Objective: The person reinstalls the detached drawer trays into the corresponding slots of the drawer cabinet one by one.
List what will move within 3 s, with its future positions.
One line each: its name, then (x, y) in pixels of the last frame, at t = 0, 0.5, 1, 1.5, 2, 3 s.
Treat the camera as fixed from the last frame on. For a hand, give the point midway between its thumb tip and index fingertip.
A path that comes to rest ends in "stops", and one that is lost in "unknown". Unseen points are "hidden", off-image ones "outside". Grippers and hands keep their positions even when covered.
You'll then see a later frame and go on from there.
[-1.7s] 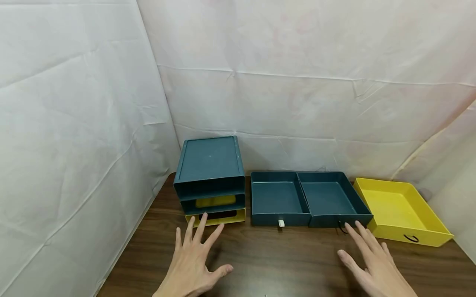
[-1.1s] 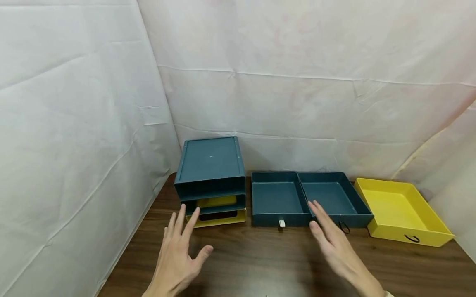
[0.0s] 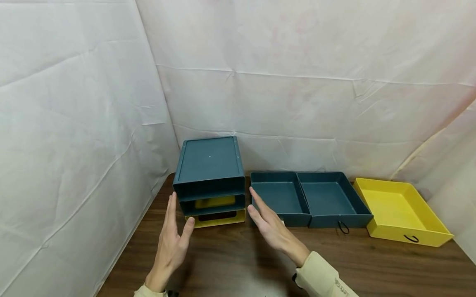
teal and yellow drawer cabinet: (212, 180) (212, 180) (212, 181) (212, 187) stops
left hand: (181, 206) (179, 203) (181, 208) (188, 223) (173, 200) (176, 199)
right hand: (249, 198) (243, 198) (243, 198) (248, 197) (250, 184) (248, 176)

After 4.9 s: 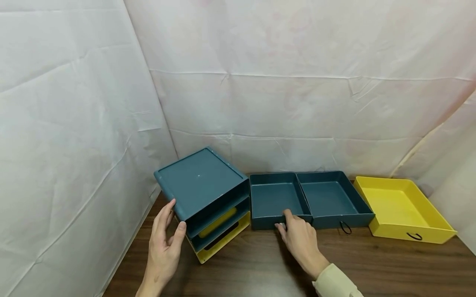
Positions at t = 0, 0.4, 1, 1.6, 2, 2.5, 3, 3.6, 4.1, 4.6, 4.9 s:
teal drawer with white tab: (279, 200) (278, 201) (278, 196) (288, 190) (292, 197) (301, 211) (298, 221) (276, 236) (263, 241) (257, 241) (254, 240)
right hand: (279, 222) (280, 220) (280, 215) (295, 216) (302, 229) (314, 246) (316, 257) (297, 277) (287, 286) (280, 285) (278, 285)

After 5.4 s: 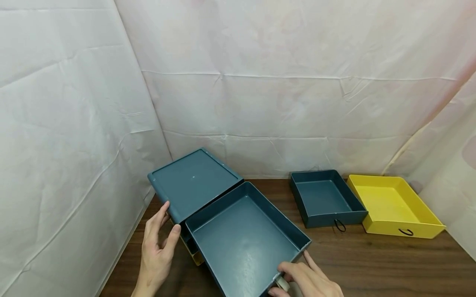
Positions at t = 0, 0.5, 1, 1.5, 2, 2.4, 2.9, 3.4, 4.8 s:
teal drawer with white tab: (245, 238) (239, 236) (231, 229) (227, 224) (227, 224) (224, 221) (220, 217) (217, 214) (213, 208)
right hand: (270, 283) (264, 280) (254, 262) (253, 254) (251, 269) (244, 265) (233, 248) (222, 234) (212, 224)

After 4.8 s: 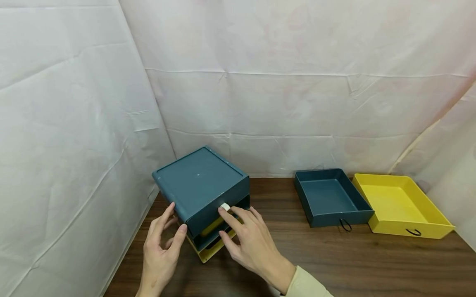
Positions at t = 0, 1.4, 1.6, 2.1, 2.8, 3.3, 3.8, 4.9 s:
right hand: (217, 223) (247, 220) (258, 218) (286, 209) (329, 204) (341, 212) (339, 217) unknown

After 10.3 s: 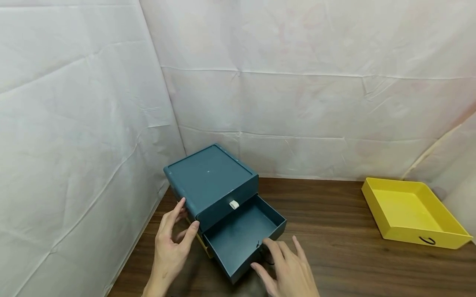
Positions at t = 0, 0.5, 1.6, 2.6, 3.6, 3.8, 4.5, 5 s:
teal drawer with black loop: (238, 232) (238, 232) (232, 226) (231, 220) stops
right hand: (256, 255) (257, 263) (239, 240) (232, 232) (245, 228) (255, 226) (302, 221) (336, 222)

